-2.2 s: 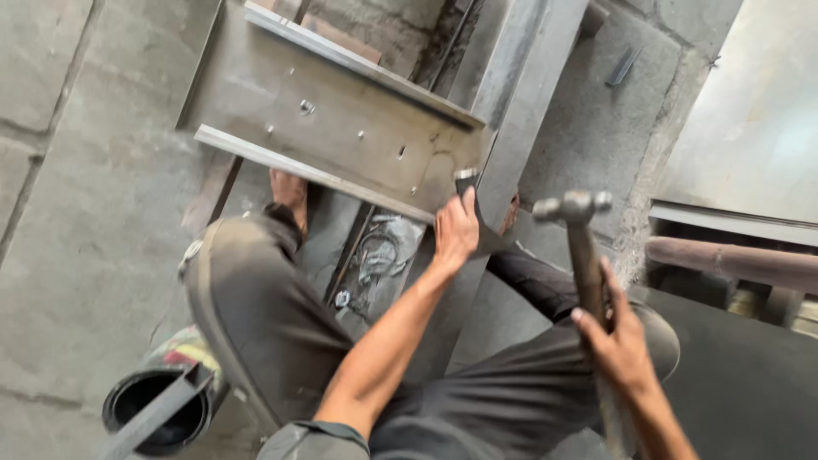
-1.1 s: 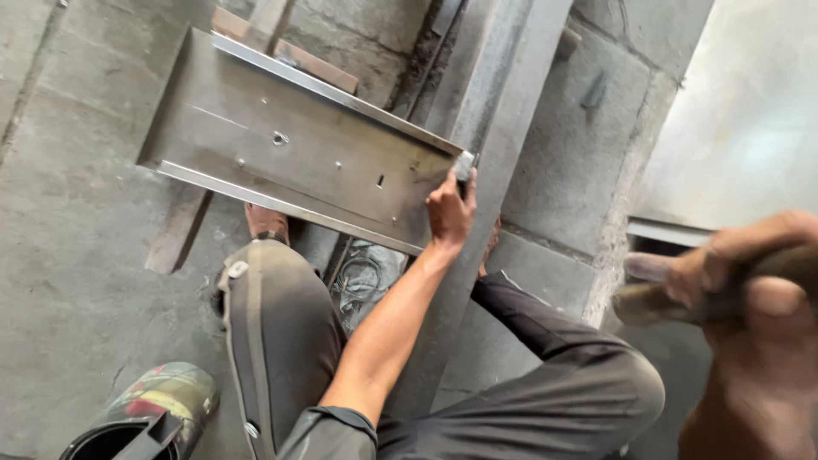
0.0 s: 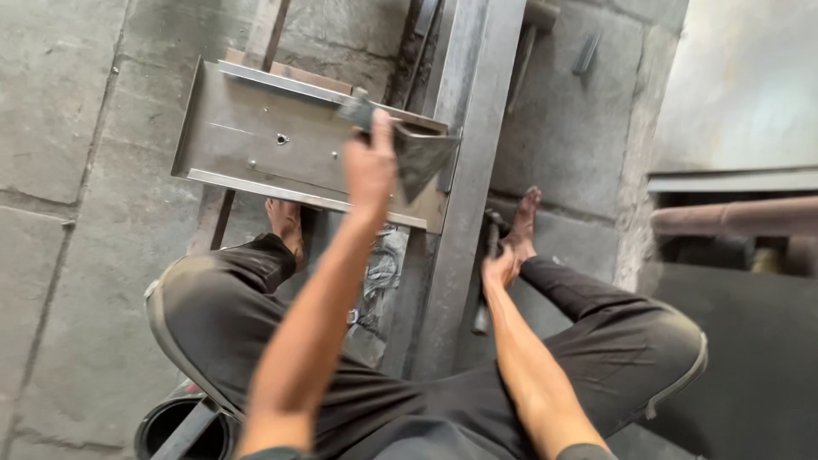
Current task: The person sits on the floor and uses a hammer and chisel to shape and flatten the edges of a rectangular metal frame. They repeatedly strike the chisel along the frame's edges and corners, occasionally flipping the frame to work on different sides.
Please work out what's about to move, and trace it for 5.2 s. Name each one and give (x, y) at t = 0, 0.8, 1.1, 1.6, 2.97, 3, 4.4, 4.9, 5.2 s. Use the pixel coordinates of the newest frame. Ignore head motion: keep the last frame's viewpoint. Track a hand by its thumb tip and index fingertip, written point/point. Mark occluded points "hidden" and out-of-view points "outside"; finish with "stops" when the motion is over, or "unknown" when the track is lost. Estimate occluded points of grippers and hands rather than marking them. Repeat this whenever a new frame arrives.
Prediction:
ball-peen hammer: (489, 268) hidden hidden hidden hidden hidden (472, 237) (503, 245) (509, 198)
wide-blade chisel: (403, 143) (386, 178) (385, 186) (373, 188) (133, 205) (146, 202) (316, 138) (416, 183) (430, 188)
rectangular sheet-metal frame: (313, 147) (313, 147) (313, 147) (313, 147) (361, 116) (356, 125) (324, 130) stops
short angle-iron piece: hidden (456, 137) (454, 135) (358, 141) (66, 161) (73, 156) (305, 105) (313, 127) (313, 127)
left hand: (383, 112)/(396, 129) (412, 162)/(395, 177) (410, 159)/(396, 176) (387, 149)/(391, 157) (91, 160)/(104, 160) (101, 159)/(111, 158) (304, 119)/(304, 121) (422, 181)/(415, 199) (438, 191)/(434, 200)
right hand: (493, 230)/(516, 219) (461, 157)/(483, 147) (461, 153)/(474, 154) (424, 156)/(421, 158) (428, 125)/(431, 110) (417, 125)/(420, 108) (443, 248)/(478, 240) (492, 234)/(500, 236) (516, 244)/(525, 175)

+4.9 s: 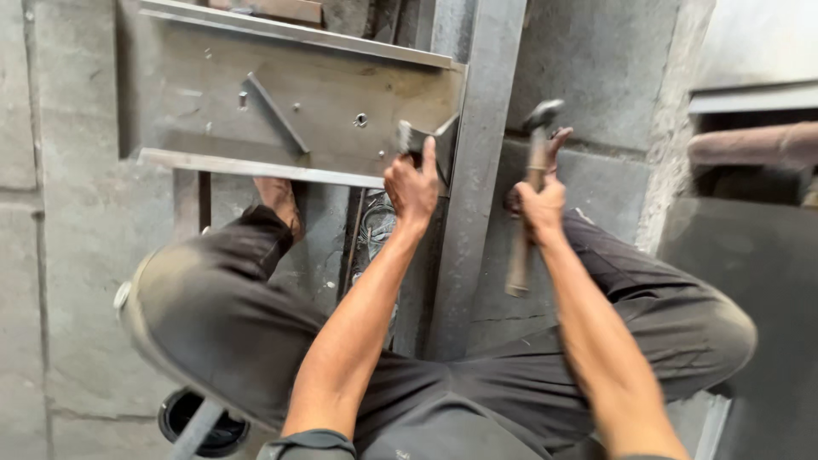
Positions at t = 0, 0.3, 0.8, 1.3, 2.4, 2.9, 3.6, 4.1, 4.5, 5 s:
ball-peen hammer: (533, 192) (555, 191) (387, 191) (457, 124) (624, 209) (599, 215) (616, 219) (610, 219) (593, 212) (341, 200)
wide-blade chisel: (424, 141) (442, 145) (445, 135) (446, 130) (351, 92) (285, 116) (418, 156) (411, 129) (429, 127) hidden
short angle-iron piece: (276, 112) (276, 112) (276, 112) (276, 112) (276, 112) (316, 143) (449, 137) (452, 149) hidden hidden
left hand: (432, 139)/(425, 159) (454, 149)/(448, 158) (455, 159)/(448, 162) (458, 126)/(451, 134) (337, 45)/(336, 69) (292, 120)/(280, 115) (431, 158)/(428, 144) (400, 112)/(388, 111) (440, 128)/(433, 136) (467, 149)/(452, 139)
right hand: (520, 181)/(529, 181) (564, 248)/(581, 165) (467, 237)/(421, 179) (500, 171)/(451, 92) (607, 216)/(645, 160) (583, 215)/(620, 153) (598, 217)/(644, 158) (590, 221)/(628, 158) (583, 248)/(623, 167) (420, 251)/(329, 161)

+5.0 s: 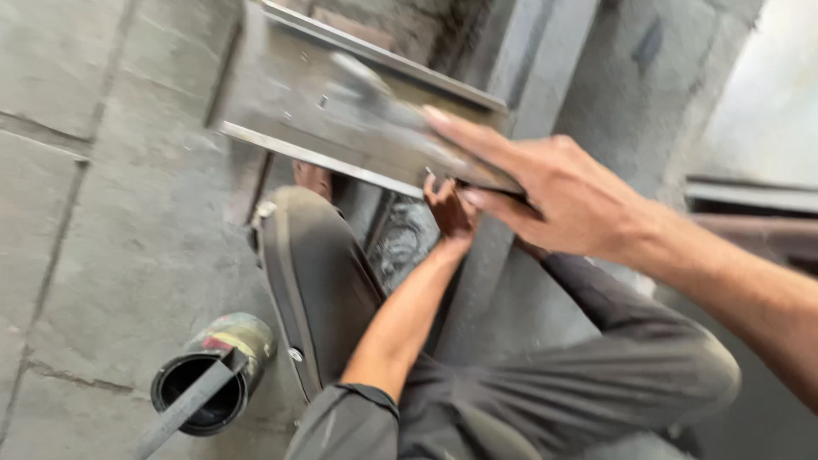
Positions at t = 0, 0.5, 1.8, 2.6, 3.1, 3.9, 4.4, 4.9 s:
ball-peen hammer: (435, 141) (434, 109) (580, 223) (528, 78) (509, 99) (502, 282) stops
wide-blade chisel: hidden hidden (488, 114) (491, 117) (495, 131) (544, 153) (493, 232) (511, 216)
short angle-iron piece: hidden hidden hidden hidden hidden hidden (471, 132) (523, 195)
left hand: (472, 183)/(460, 174) (484, 186)/(456, 181) (486, 114)/(481, 126) (498, 128)/(486, 140) (506, 133)/(494, 127) (519, 170)/(515, 165) (467, 155)/(458, 156) (492, 200)/(492, 188)
right hand: (474, 200)/(440, 107) (483, 174)/(466, 70) (564, 248)/(587, 189) (543, 132)/(534, 61) (539, 152)/(520, 81) (545, 218)/(542, 206) (485, 247)/(487, 251) (537, 198)/(524, 185)

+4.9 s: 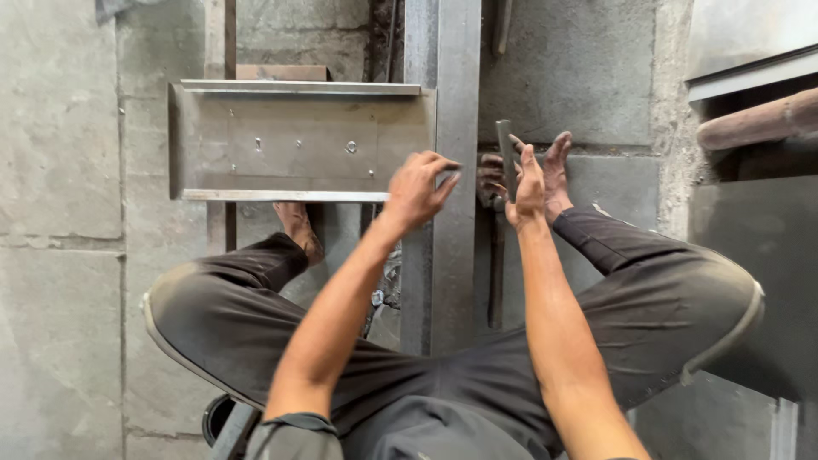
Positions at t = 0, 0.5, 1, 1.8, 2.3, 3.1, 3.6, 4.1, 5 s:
rectangular sheet-metal frame: (302, 142) (312, 150) (302, 136) (300, 168) stops
short angle-iron piece: (507, 160) (504, 179) (480, 153) hidden hidden hidden hidden hidden hidden
long flat metal bar: hidden hidden hidden (405, 25) (410, 33) outside outside (366, 22) (420, 71)
left hand: (458, 179)/(455, 167) (397, 203)/(403, 196) (401, 157)/(397, 132) (417, 238)/(421, 205) unknown
right hand: (525, 156)/(511, 148) (496, 181)/(498, 172) (483, 141)/(481, 131) (399, 69)/(409, 60) (410, 62)/(414, 64) (386, 40)/(388, 35) (394, 40)/(393, 51) (408, 65)/(418, 42) (446, 152)/(460, 146)

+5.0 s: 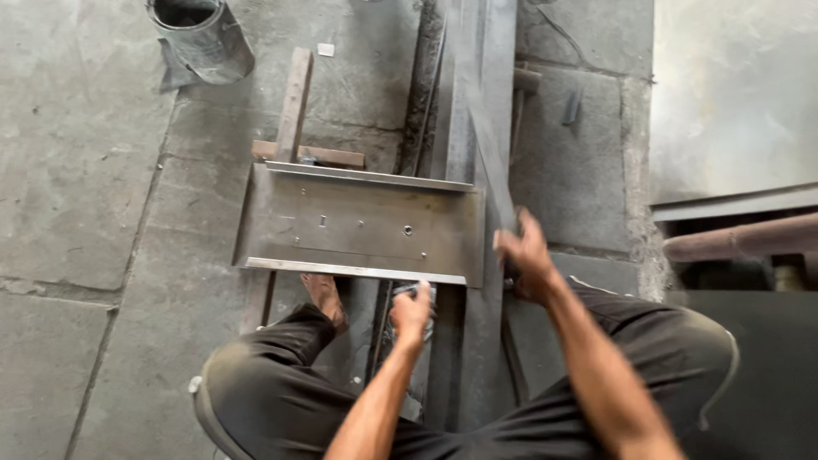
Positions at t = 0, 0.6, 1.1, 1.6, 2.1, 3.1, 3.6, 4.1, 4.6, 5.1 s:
rectangular sheet-metal frame: (360, 225) (366, 213) (369, 212) (369, 210) (363, 211) (347, 200) (358, 241) (353, 237) (344, 227) (363, 223)
long flat metal bar: (489, 160) (490, 287) (470, 278) (466, 275) (461, 286) stops
left hand: (424, 282)/(414, 294) (378, 249)/(387, 254) (382, 248)/(390, 252) (383, 248)/(390, 251) (388, 246)/(392, 250) (383, 239)/(381, 241) (435, 259)/(418, 271) (435, 264)/(419, 271) (415, 270)/(410, 268) (420, 266)/(417, 265)
right hand: (503, 231)/(513, 227) (459, 313)/(481, 302) (441, 332)/(460, 312) (446, 334)/(454, 309) (443, 281)/(491, 252) (469, 264)/(489, 247) (452, 258)/(457, 241) (439, 254)/(443, 231) (447, 243)/(453, 221) (455, 242)/(461, 219)

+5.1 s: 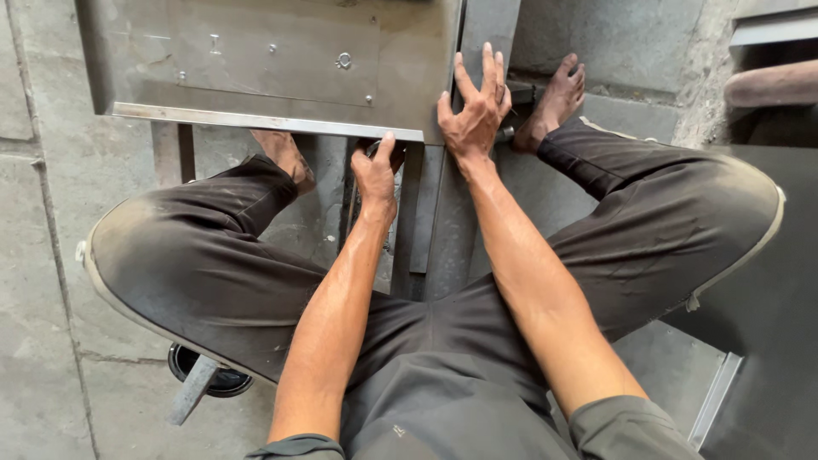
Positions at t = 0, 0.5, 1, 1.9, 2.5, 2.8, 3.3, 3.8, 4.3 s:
wide-blade chisel: hidden hidden hidden (518, 112) (489, 218) (389, 264) (388, 272) (440, 291) (412, 291)
rectangular sheet-metal frame: (271, 57) (269, 53) (280, 49) (318, 77) stops
left hand: (388, 134)/(387, 131) (385, 137)/(383, 134) (388, 141)/(382, 135) (494, 190)/(500, 176) (479, 201)/(485, 184) (379, 263)/(367, 234) (371, 274)/(358, 243) (426, 289)/(406, 251) (408, 291)/(393, 264)
right hand: (446, 97)/(458, 58) (444, 102)/(453, 65) (468, 90)/(475, 66) (535, 113)/(544, 110) outside (717, 193)/(706, 194) (706, 203)/(698, 201) outside (460, 113)/(476, 79)

